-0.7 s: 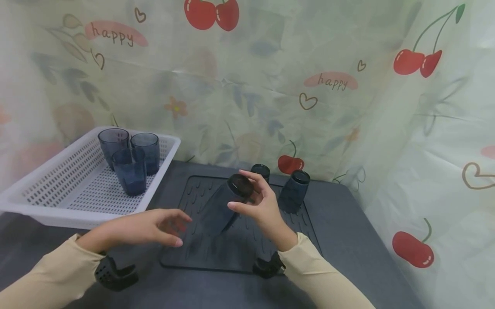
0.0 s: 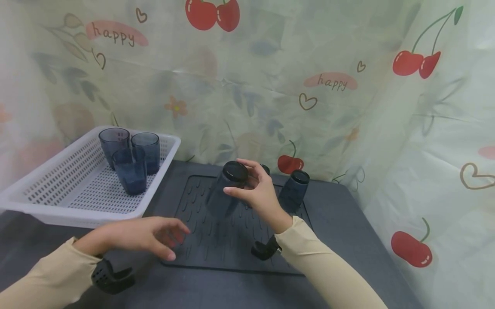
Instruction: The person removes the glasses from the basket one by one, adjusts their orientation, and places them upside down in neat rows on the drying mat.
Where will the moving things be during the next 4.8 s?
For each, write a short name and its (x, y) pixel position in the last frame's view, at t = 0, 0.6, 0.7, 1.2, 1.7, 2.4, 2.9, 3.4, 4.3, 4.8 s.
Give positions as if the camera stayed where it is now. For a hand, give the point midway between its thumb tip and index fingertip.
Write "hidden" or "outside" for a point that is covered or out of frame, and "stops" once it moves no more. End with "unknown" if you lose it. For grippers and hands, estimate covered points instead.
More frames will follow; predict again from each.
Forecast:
dark blue translucent glass: (227, 189) (222, 183) (221, 182) (220, 175) (221, 178) stops
left hand: (186, 240) (188, 243) (188, 244) (188, 244) (188, 244) (189, 244) (189, 246) (190, 247) (192, 238) (189, 210)
right hand: (233, 173) (225, 167) (224, 166) (222, 159) (222, 163) (224, 165) stops

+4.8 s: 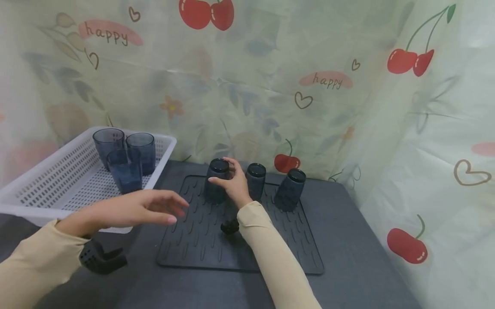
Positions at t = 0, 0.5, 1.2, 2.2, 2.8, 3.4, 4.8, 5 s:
left hand: (184, 210) (165, 157) (138, 129) (131, 143) (134, 151) (135, 155) stops

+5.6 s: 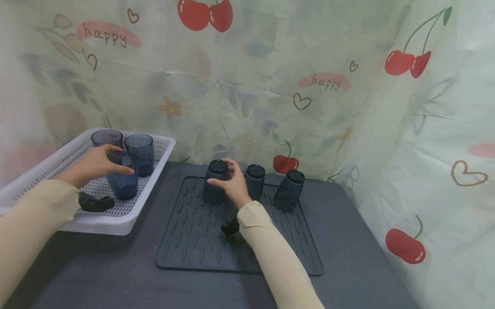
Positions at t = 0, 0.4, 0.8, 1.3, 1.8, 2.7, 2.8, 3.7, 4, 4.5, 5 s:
dark blue translucent glass: (121, 176) (118, 170) (116, 157) (117, 148) (128, 151) (160, 168) (166, 172) (195, 193) (195, 194) (196, 195) (206, 201)
left hand: (132, 160) (129, 155) (125, 142) (123, 129) (131, 133) (156, 152) (160, 155) (183, 180) (183, 182) (183, 183) (187, 193)
right hand: (217, 168) (218, 167) (221, 162) (222, 157) (225, 152) (222, 169) (220, 173) (215, 196) (214, 198) (215, 198) (223, 196)

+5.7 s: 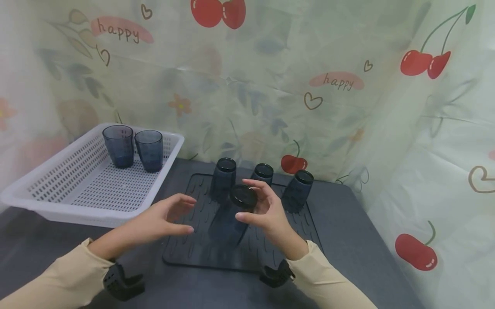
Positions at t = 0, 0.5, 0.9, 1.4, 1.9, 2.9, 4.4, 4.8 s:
dark blue translucent glass: (233, 215) (239, 215) (247, 217) (264, 216) (282, 214) (305, 219) (304, 225) (304, 225)
left hand: (199, 211) (198, 223) (197, 224) (196, 225) stops
right hand: (240, 195) (244, 195) (252, 197) (270, 193) (286, 193) (305, 199) (305, 206) (305, 207)

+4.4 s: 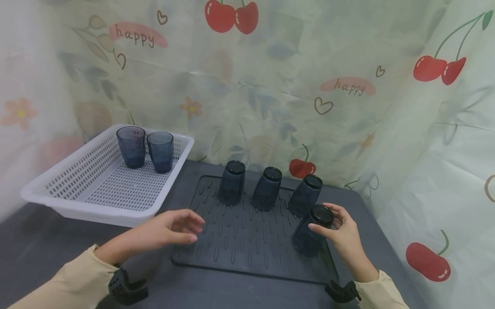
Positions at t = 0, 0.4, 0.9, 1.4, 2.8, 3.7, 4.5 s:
left hand: (203, 228) (203, 228) (204, 229) (202, 229) (148, 127) (128, 125) (127, 133)

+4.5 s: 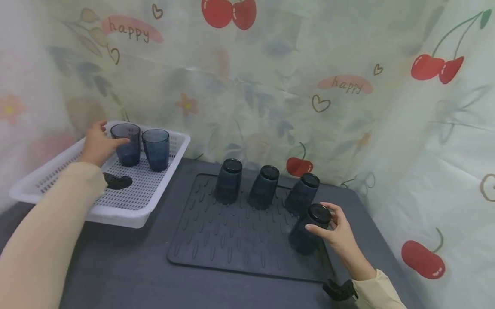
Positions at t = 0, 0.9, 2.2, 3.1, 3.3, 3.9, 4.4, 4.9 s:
left hand: (121, 130) (123, 134) (125, 132) (127, 133) (127, 133) (128, 135) (129, 137) (130, 140)

